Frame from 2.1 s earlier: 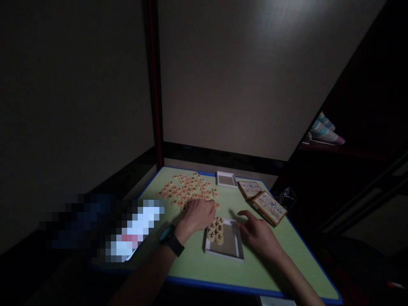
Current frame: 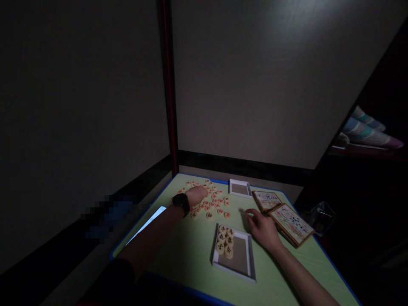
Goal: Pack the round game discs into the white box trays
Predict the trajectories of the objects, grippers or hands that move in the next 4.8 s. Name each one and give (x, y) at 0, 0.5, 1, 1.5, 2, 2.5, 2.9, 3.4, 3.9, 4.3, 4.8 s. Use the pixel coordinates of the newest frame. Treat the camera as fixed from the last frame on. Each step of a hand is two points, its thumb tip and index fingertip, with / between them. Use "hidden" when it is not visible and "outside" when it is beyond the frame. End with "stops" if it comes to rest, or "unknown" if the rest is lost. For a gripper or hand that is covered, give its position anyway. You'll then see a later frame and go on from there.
round wooden disc with black character: hidden hidden hidden hidden hidden hidden hidden hidden (224, 251) (221, 255) (218, 259)
left hand: (202, 199)/(205, 200) (191, 197)/(193, 198) (183, 210)/(184, 210) (182, 206)/(185, 209) (215, 239)/(213, 234) (223, 257)/(221, 246) (222, 252)/(227, 246) (219, 259)/(226, 255) (222, 257)/(230, 250) (221, 267)/(222, 252) (220, 274)/(215, 266)
right hand: (248, 216)/(244, 214) (247, 215)/(244, 214) (247, 216)/(244, 215) (247, 216)/(243, 215) (247, 217)/(244, 215) (249, 213)/(245, 213) (226, 246)/(226, 245) (221, 250)/(224, 249) (238, 245)/(233, 249) (225, 250)/(228, 264) (229, 258)/(228, 265)

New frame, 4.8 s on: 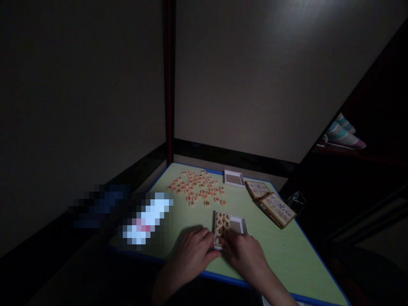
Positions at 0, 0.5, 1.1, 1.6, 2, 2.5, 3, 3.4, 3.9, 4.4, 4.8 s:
round wooden disc with black character: hidden hidden hidden hidden hidden hidden hidden (232, 211) (231, 232) stops
left hand: (217, 254)/(212, 247) (217, 254)/(212, 248) (217, 253)/(212, 248) (216, 252)/(212, 248) (216, 253)/(212, 248) (218, 255)/(212, 250) (217, 255)/(213, 251) (219, 251)/(213, 247) (224, 240)/(217, 239) (222, 239)/(215, 238) (221, 245)/(213, 239)
right hand: (226, 240)/(224, 245) (228, 236)/(227, 243) (230, 240)/(225, 242) (223, 239)/(222, 242) (225, 243)/(220, 244) (231, 191)/(227, 191) (220, 190)/(218, 184) (237, 216)/(227, 212) (236, 233)/(233, 233) (233, 230)/(230, 230) (234, 227)/(231, 232)

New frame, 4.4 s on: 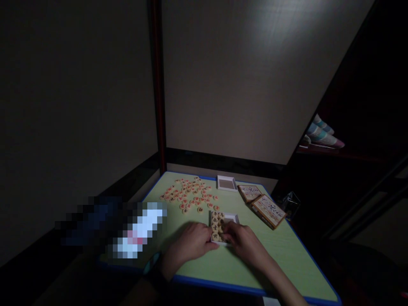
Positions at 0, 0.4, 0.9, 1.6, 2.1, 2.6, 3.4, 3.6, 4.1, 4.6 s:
round wooden disc with black character: (200, 209) (200, 209) (210, 215) (229, 227) (222, 237) (222, 237) (213, 244) stops
left hand: (216, 246)/(209, 245) (215, 252)/(208, 246) (200, 232)/(200, 232) (206, 239)/(206, 237) (207, 239)/(207, 237) (207, 239)/(207, 237) (212, 205)/(209, 209) (210, 204)/(209, 207) (203, 202)/(203, 202) (207, 206)/(207, 205)

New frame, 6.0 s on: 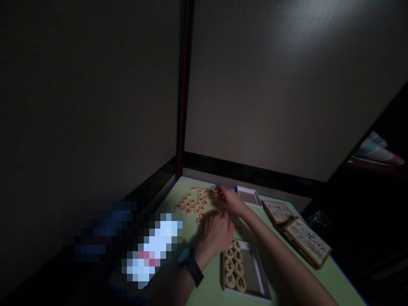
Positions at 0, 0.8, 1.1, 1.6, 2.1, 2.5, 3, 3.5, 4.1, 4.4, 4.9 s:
round wooden disc with red character: hidden (248, 230) (246, 248) (242, 247) (244, 251) (244, 251) hidden hidden hidden hidden hidden
round wooden disc with red character: hidden (237, 219) (236, 220) (237, 220) (242, 226) (247, 236) (243, 247) stops
left hand: (228, 221)/(228, 221) (241, 218)/(240, 217) (239, 220)/(236, 216) (239, 218)/(237, 217) (245, 228)/(241, 219) (242, 227)/(241, 224) (233, 241)/(238, 240) (233, 242)/(238, 240) (231, 233)/(236, 232) (228, 224)/(236, 227) (224, 210)/(227, 208)
right hand: (218, 198)/(215, 192) (247, 235)/(242, 230) (253, 255)/(248, 257) (247, 253)/(238, 244) (244, 233)/(239, 221) (249, 242)/(245, 239) (251, 253)/(242, 248) (252, 255)/(241, 249) (254, 255)/(235, 240) (252, 254)/(236, 239) (251, 220)/(255, 228)

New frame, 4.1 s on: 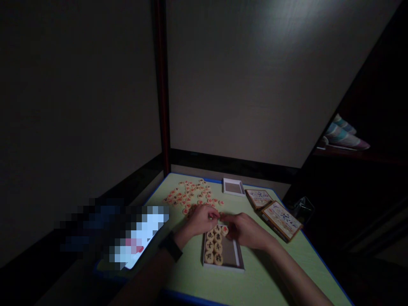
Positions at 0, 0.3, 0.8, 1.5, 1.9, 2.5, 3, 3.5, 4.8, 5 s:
left hand: (214, 219)/(220, 218) (212, 211)/(219, 213) (207, 199)/(211, 197) (173, 196)/(178, 197) (174, 202)/(179, 202) (177, 206)/(182, 205) (178, 206)/(182, 205) (189, 191)/(193, 194) (228, 208)/(228, 206) (228, 208)/(228, 205)
right hand: (233, 236)/(218, 224) (232, 235)/(219, 223) (232, 206)/(237, 213) (231, 208)/(235, 216) (231, 208)/(234, 215) (230, 208)/(235, 215) (230, 208)/(234, 215) (230, 208)/(234, 216) (230, 209)/(225, 202) (231, 209)/(226, 206)

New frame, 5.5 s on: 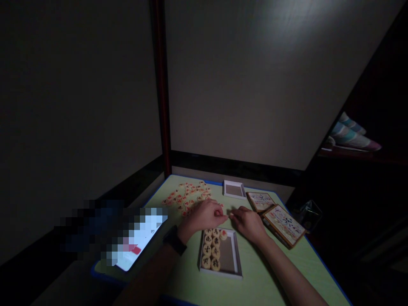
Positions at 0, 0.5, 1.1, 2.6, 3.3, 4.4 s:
left hand: (225, 217)/(220, 220) (210, 200)/(203, 195) (204, 202)/(196, 198) (201, 202)/(199, 202) (202, 204)/(203, 202) (195, 197)/(198, 195)
right hand: (232, 214)/(230, 215) (232, 214)/(228, 213) (233, 218)/(229, 214) (230, 227)/(227, 222) (223, 202)/(220, 201) (203, 197)/(202, 195)

